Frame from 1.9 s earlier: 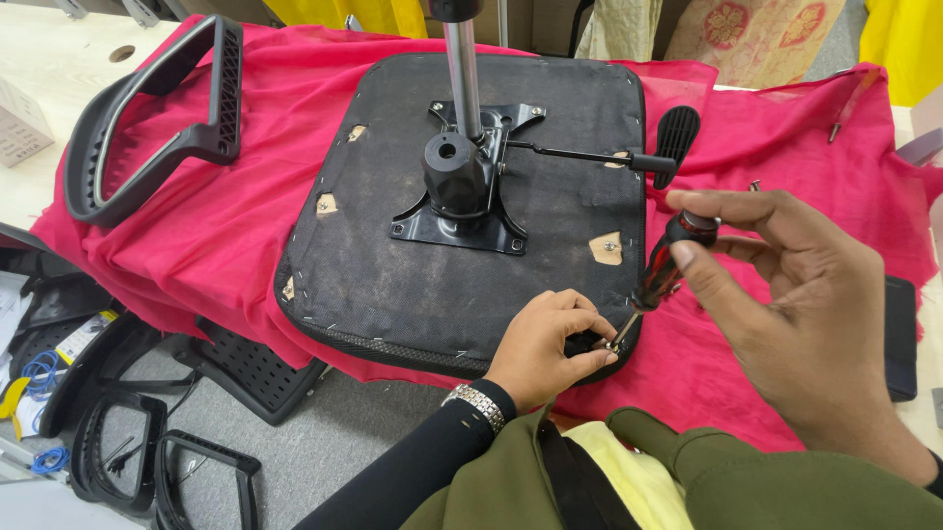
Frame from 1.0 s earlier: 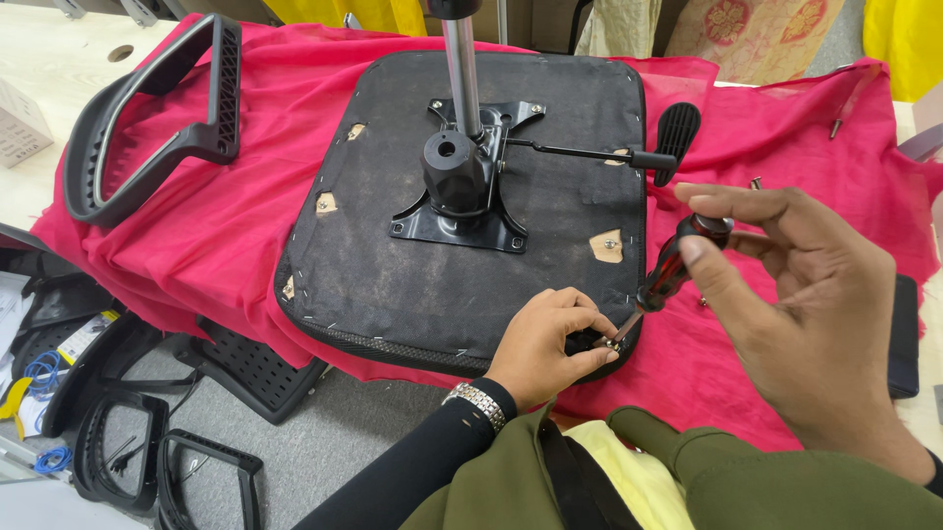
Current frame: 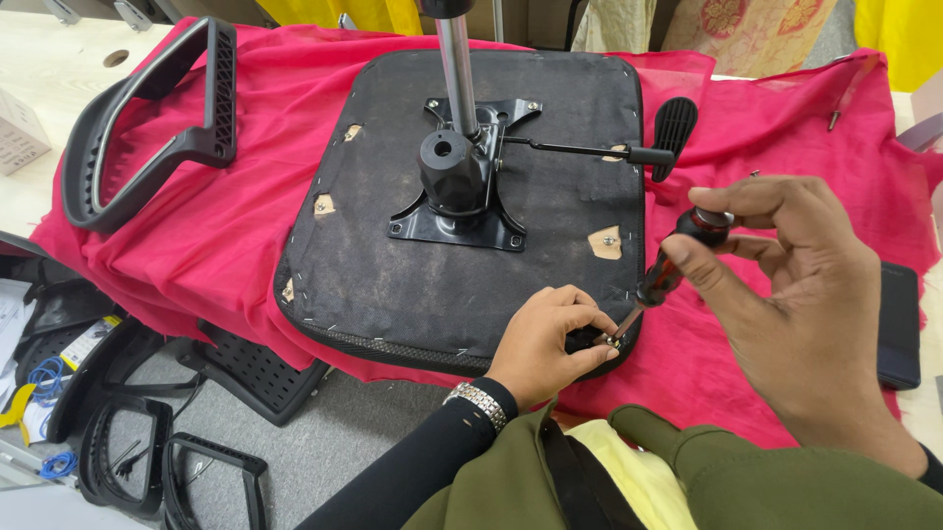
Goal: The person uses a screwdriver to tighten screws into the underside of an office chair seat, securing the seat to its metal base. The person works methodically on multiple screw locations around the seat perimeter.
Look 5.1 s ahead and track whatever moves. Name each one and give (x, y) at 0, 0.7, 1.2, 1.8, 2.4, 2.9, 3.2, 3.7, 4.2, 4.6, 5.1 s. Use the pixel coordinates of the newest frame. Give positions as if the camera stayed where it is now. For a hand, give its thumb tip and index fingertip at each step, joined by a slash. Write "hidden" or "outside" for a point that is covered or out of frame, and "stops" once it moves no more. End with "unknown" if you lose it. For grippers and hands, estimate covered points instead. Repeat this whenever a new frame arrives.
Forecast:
right hand: (684, 242)/(702, 199) (711, 250)/(727, 210) (708, 236)/(718, 197) (683, 239)/(697, 199) (696, 241)/(700, 200) (709, 238)/(716, 195) (689, 235)/(713, 196) (704, 243)/(722, 197) (697, 252)/(705, 202) (694, 247)/(720, 202) (697, 244)/(707, 204)

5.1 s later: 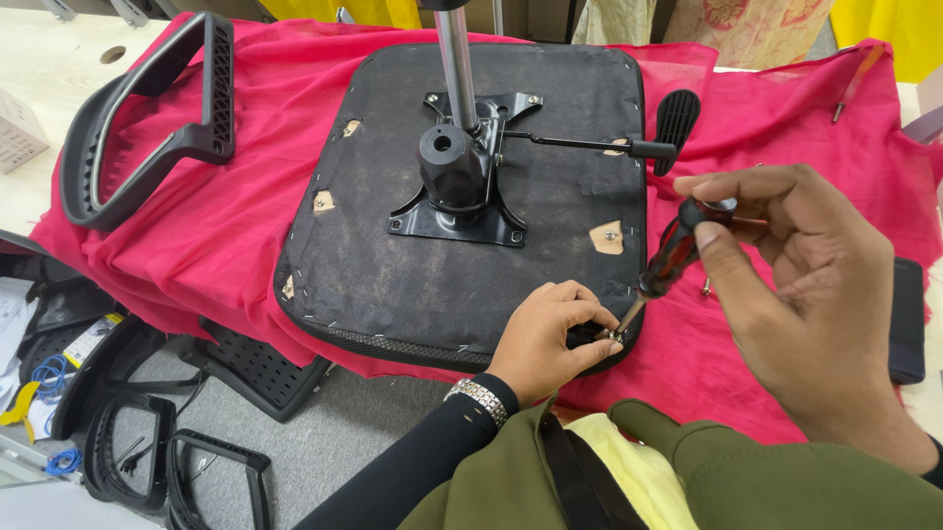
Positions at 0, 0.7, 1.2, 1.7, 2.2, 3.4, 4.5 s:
right hand: (700, 237)/(710, 196) (700, 242)/(701, 197) (708, 237)/(715, 198) (700, 236)/(722, 195) (687, 244)/(714, 196) (712, 238)/(740, 189) (700, 226)/(696, 181)

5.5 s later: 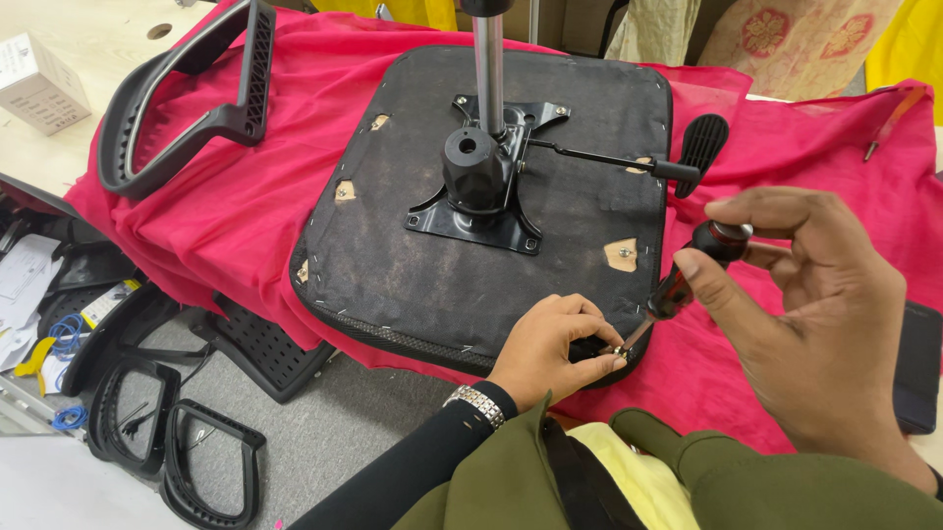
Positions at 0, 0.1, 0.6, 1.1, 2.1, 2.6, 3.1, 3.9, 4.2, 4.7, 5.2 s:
right hand: (697, 257)/(720, 209) (704, 256)/(721, 211) (725, 259)/(740, 214) (720, 257)/(733, 212) (724, 255)/(735, 210) (716, 265)/(730, 221) (727, 254)/(757, 215) (740, 252)/(767, 209) (711, 251)/(749, 220) (710, 252)/(747, 212) (710, 250)/(742, 209)

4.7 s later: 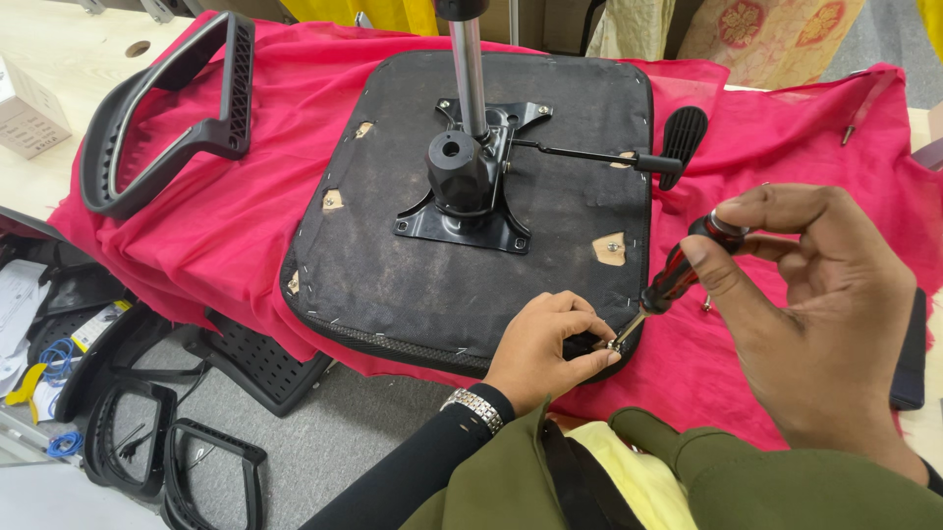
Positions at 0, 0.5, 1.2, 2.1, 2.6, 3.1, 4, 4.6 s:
right hand: (693, 242)/(727, 202) (694, 241)/(722, 199) (687, 254)/(703, 212) (702, 246)/(710, 199) (687, 253)/(715, 206) (694, 238)/(711, 214) (695, 239)/(720, 204) (717, 242)/(744, 202)

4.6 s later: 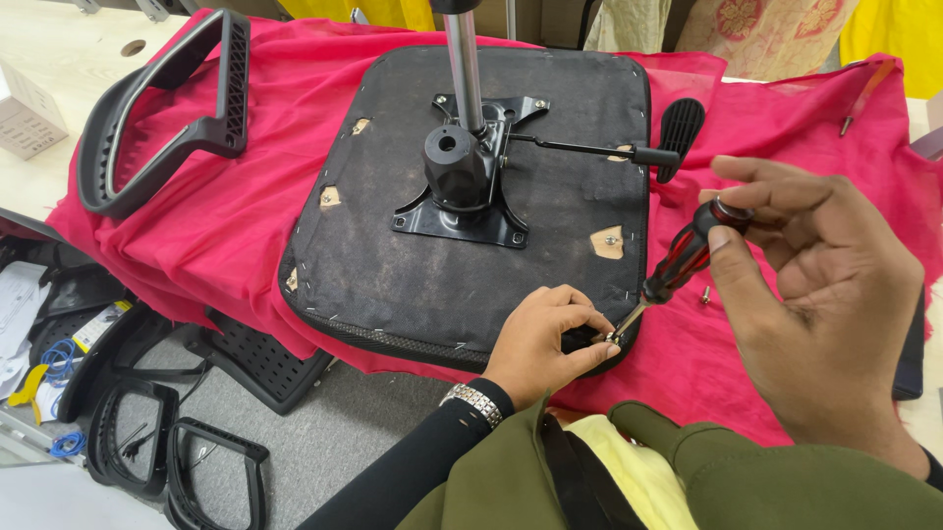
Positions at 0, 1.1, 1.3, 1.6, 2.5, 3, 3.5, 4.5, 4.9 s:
right hand: (716, 233)/(742, 192) (700, 225)/(723, 192) (716, 223)/(731, 189) (705, 230)/(724, 183) (707, 229)/(726, 184) (712, 228)/(733, 180) (704, 227)/(728, 182) (702, 221)/(719, 171) (694, 225)/(703, 176)

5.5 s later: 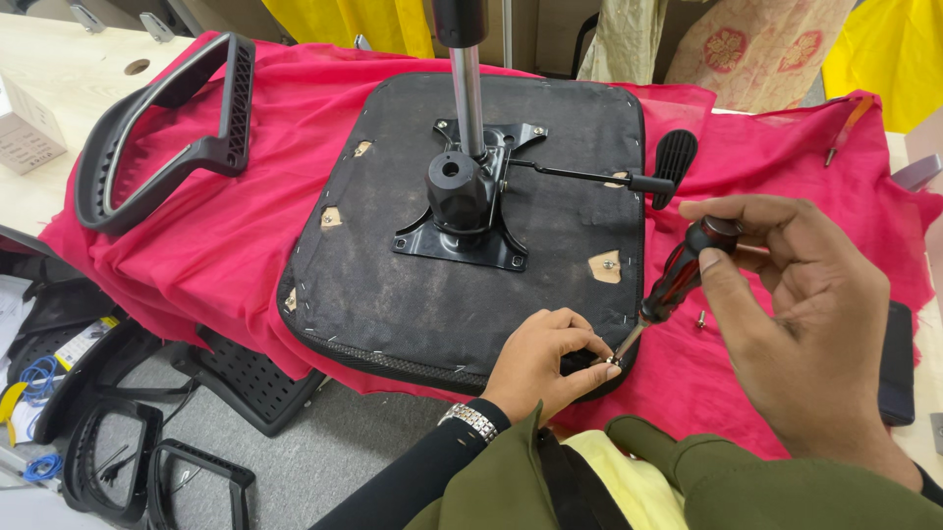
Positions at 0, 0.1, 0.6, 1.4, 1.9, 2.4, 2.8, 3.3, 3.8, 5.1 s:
right hand: (705, 258)/(713, 213) (690, 261)/(714, 215) (685, 265)/(712, 221) (693, 267)/(705, 223) (701, 262)/(712, 220) (712, 256)/(732, 216) (718, 257)/(726, 216) (716, 259)/(732, 207) (698, 266)/(723, 216) (702, 262)/(717, 213)

